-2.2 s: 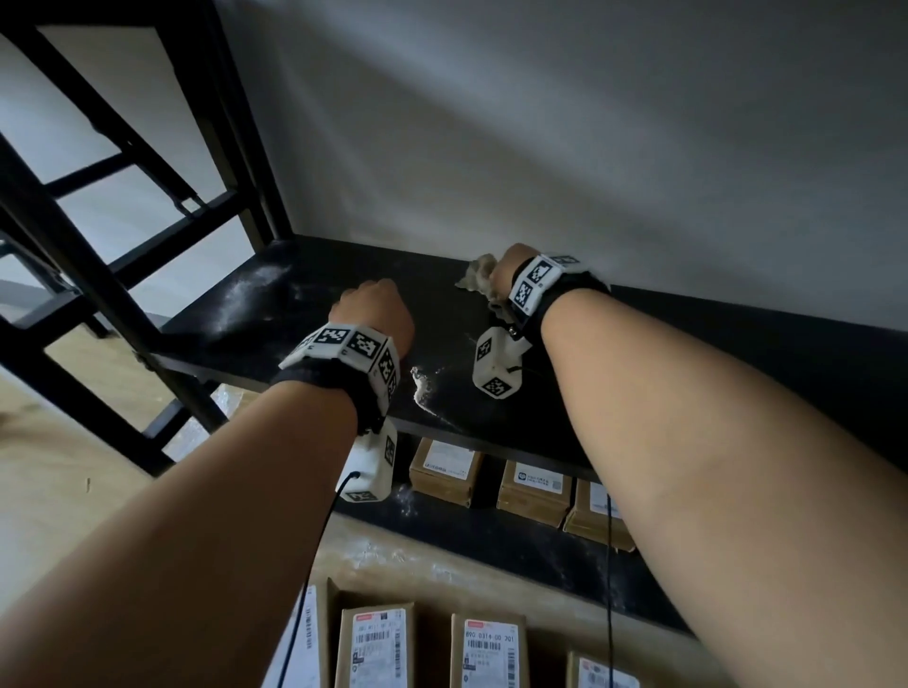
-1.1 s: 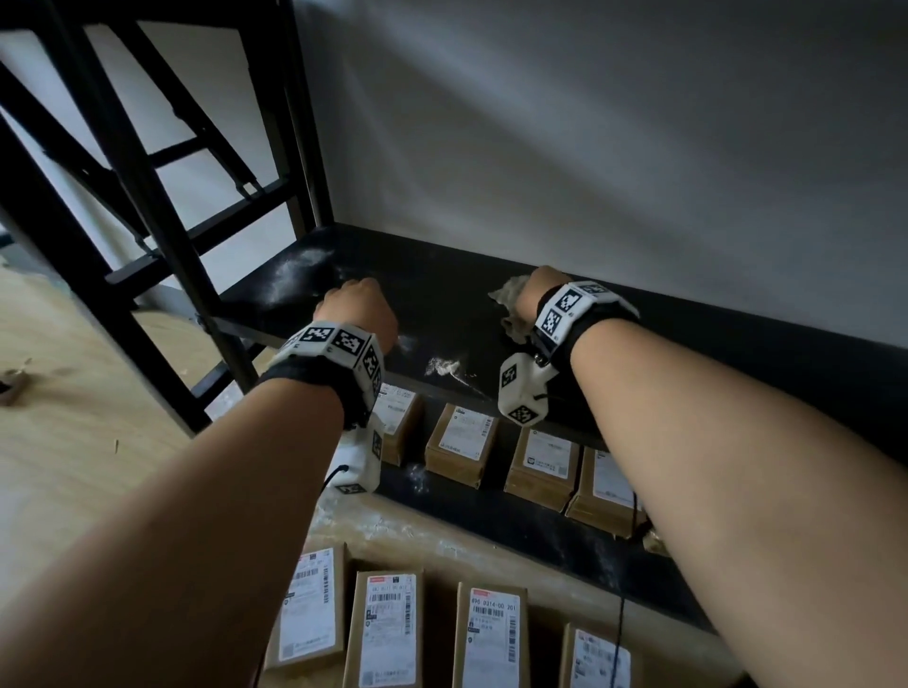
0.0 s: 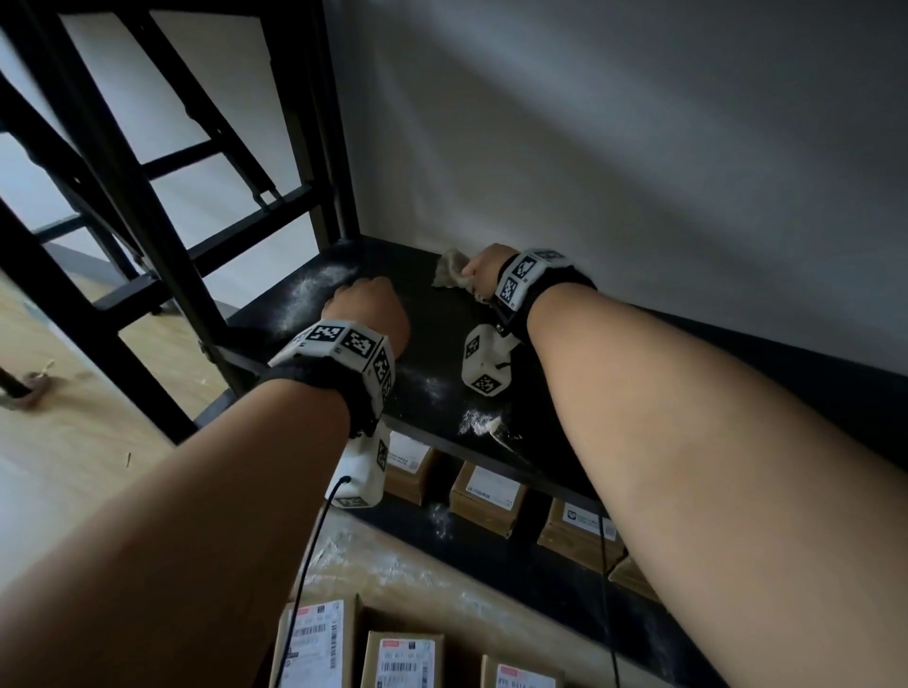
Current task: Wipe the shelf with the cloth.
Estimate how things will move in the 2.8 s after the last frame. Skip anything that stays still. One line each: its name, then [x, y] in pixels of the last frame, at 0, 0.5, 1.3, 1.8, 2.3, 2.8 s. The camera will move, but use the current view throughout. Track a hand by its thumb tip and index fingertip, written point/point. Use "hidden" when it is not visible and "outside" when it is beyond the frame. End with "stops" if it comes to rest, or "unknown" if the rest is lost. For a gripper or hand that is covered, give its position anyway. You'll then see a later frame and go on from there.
crumpled grey cloth: [453, 271] [462, 334] [506, 415] [430, 390] [372, 345] [438, 328]
left hand: [392, 307]/[386, 298] [387, 350]/[387, 324] [348, 423]/[347, 387] [303, 398]/[310, 363] [285, 373]/[294, 345] [268, 376]/[281, 345]
right hand: [469, 278]/[468, 273] [470, 339]/[486, 332] [515, 423]/[544, 423] [420, 379]/[454, 385] [386, 354]/[408, 338] [450, 327]/[472, 333]

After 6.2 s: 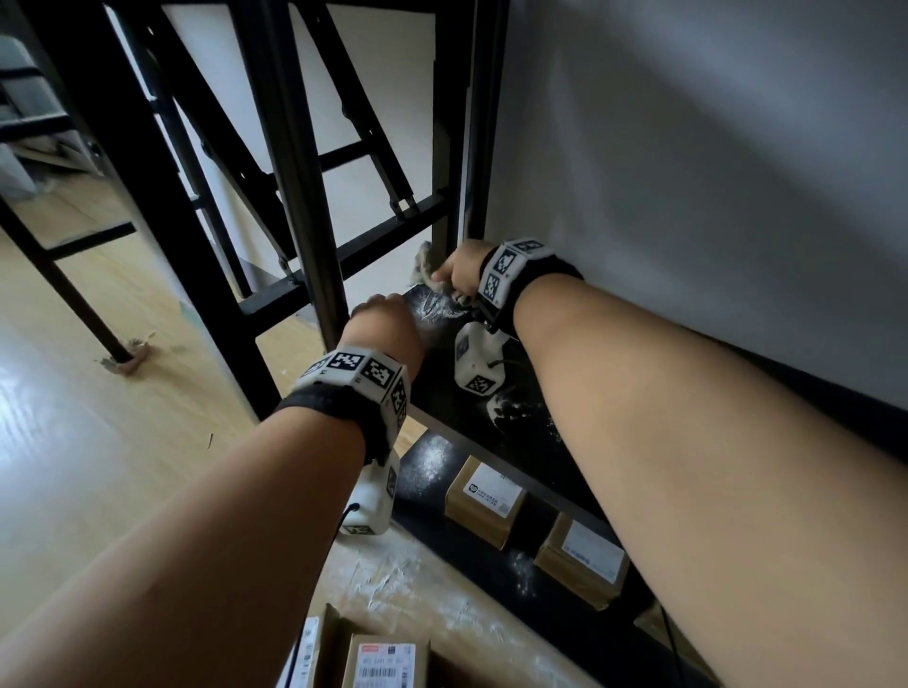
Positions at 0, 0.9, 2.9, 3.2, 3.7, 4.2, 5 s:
crumpled grey cloth: [428, 270] [506, 340] [431, 388] [438, 408] [483, 384] [433, 398] [506, 390]
left hand: [398, 330]/[394, 313] [376, 385]/[390, 369] [347, 433]/[345, 412] [350, 443]/[348, 416] [349, 450]/[350, 419] [353, 448]/[356, 416] [384, 446]/[392, 413]
right hand: [446, 277]/[447, 269] [521, 334]/[525, 332] [459, 397]/[458, 379] [463, 396]/[465, 385] [490, 383]/[521, 372] [470, 389]/[464, 376] [524, 385]/[532, 390]

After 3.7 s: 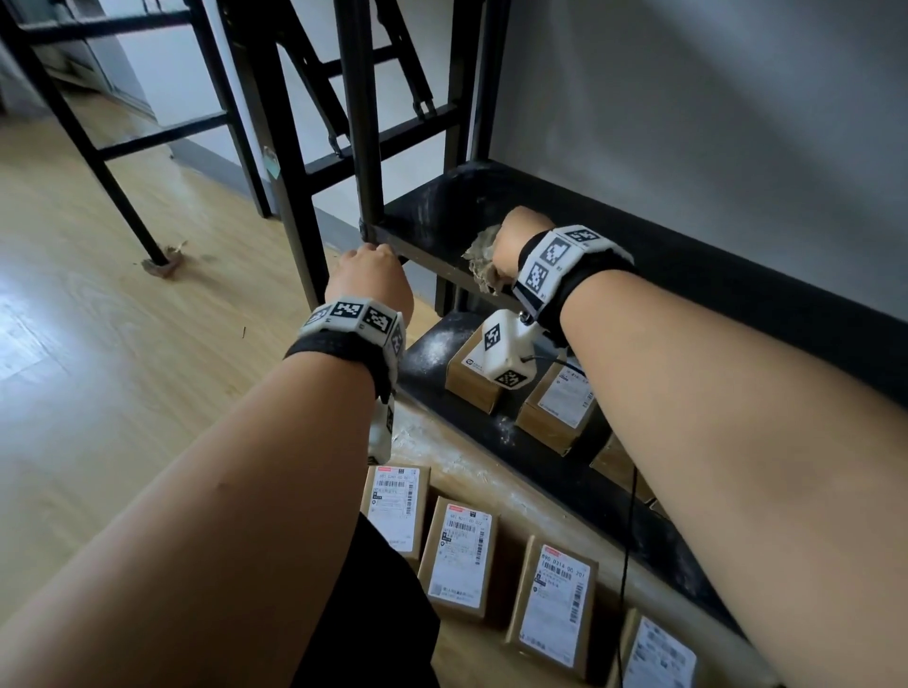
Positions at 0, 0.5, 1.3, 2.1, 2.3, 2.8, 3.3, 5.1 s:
crumpled grey cloth: [482, 257] [446, 247] [500, 245] [502, 267] [465, 256] [449, 227] [485, 211] [430, 177]
left hand: [385, 273]/[384, 257] [387, 273]/[388, 257] [411, 269]/[415, 254] [411, 276]/[413, 253] [391, 278]/[393, 259] [388, 273]/[394, 249] [425, 223]/[429, 210] [422, 207]/[423, 193]
right hand: [488, 253]/[513, 250] [473, 237]/[469, 233] [513, 238]/[519, 249] [512, 272]/[520, 268] [469, 261]/[478, 252] [466, 226]/[463, 223] [503, 200]/[517, 197] [445, 173]/[443, 172]

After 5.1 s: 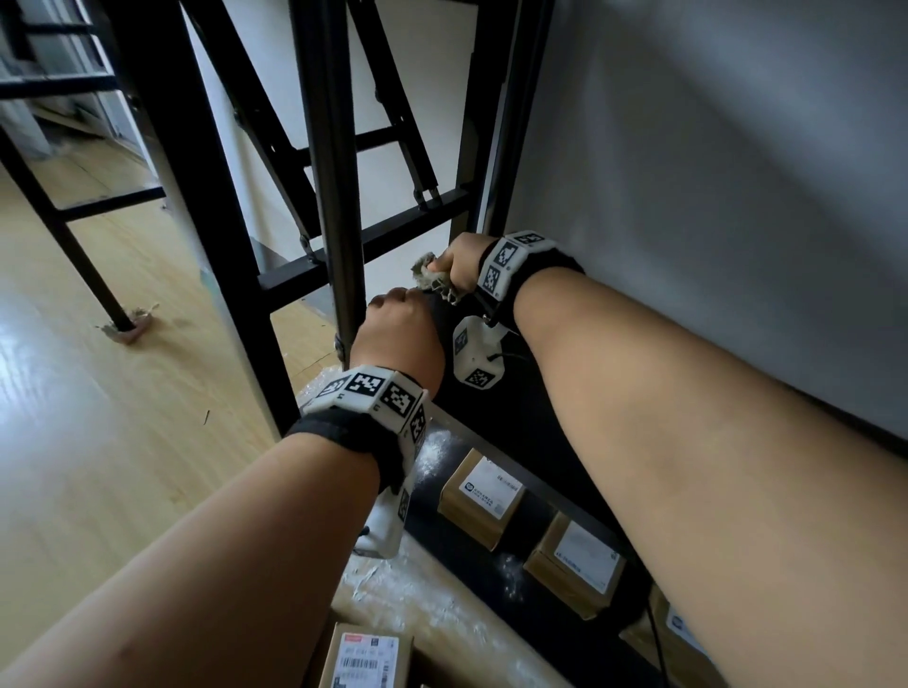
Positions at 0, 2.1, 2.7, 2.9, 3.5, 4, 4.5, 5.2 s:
crumpled grey cloth: [430, 275] [379, 315] [391, 391] [461, 331] [424, 372] [429, 416] [351, 365] [405, 399]
left hand: [416, 327]/[420, 304] [334, 379]/[335, 347] [336, 400]/[331, 359] [334, 402]/[335, 360] [345, 396]/[346, 368] [309, 454]/[318, 407] [266, 419]/[283, 374] [270, 429]/[283, 388]
right hand: [449, 274]/[447, 268] [385, 313]/[379, 303] [406, 375]/[387, 374] [469, 338]/[463, 328] [440, 374]/[440, 368] [461, 433]/[440, 398] [366, 359]/[370, 348] [418, 403]/[426, 381]

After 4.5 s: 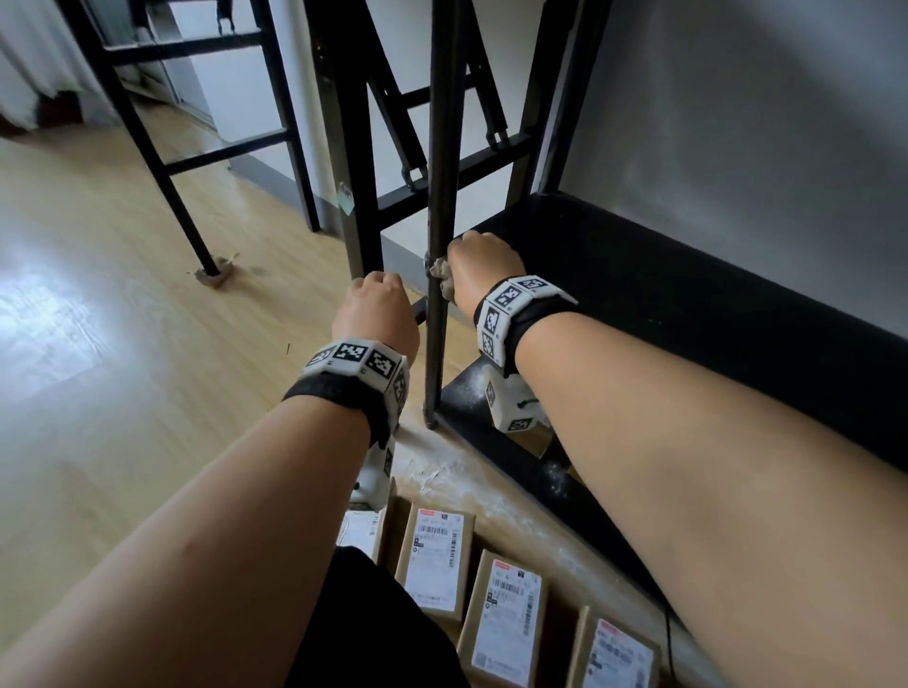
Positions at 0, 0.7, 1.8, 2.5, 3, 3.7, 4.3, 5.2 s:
crumpled grey cloth: [443, 275] [488, 299] [592, 298] [608, 359] [793, 457] outside outside outside
left hand: [386, 308]/[392, 279] [396, 309]/[400, 284] [479, 316]/[487, 293] [510, 371]/[518, 331] [655, 444]/[654, 396] outside outside outside
right hand: [456, 268]/[457, 262] [500, 301]/[504, 286] [592, 315]/[613, 315] [615, 374]/[629, 346] [804, 482]/[820, 448] outside outside outside

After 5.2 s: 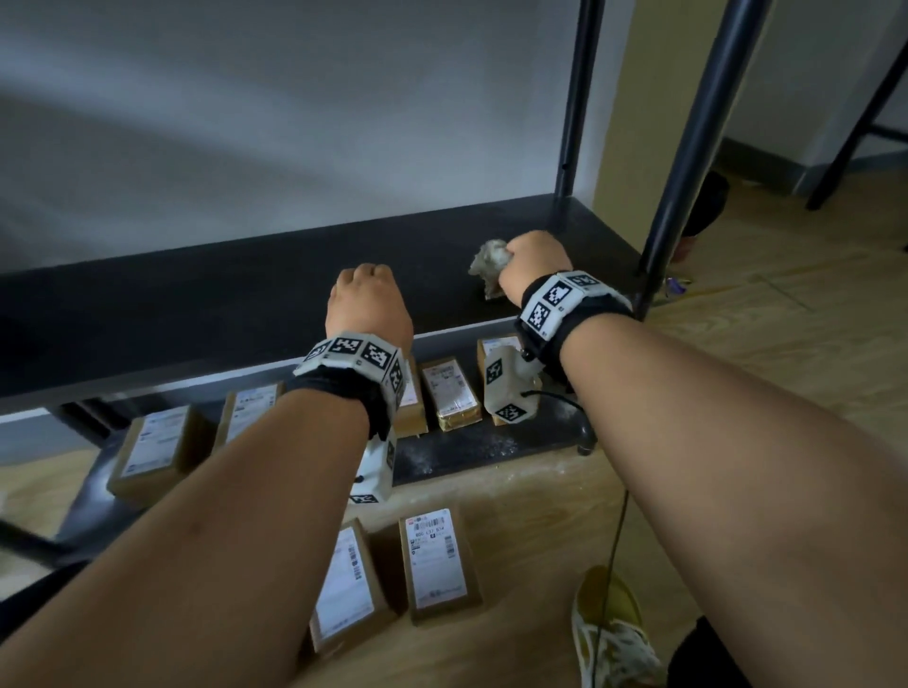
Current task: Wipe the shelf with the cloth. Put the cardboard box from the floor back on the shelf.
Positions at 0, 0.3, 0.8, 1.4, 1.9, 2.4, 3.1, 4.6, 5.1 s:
crumpled grey cloth: [490, 265] [430, 265] [307, 293] [74, 355] outside outside hidden outside outside
left hand: [382, 305]/[383, 269] [302, 320]/[301, 287] [215, 338]/[213, 305] outside outside outside outside outside outside
right hand: [509, 264]/[512, 260] [427, 272]/[448, 259] [298, 301]/[330, 280] [74, 361]/[60, 362] outside outside outside outside outside

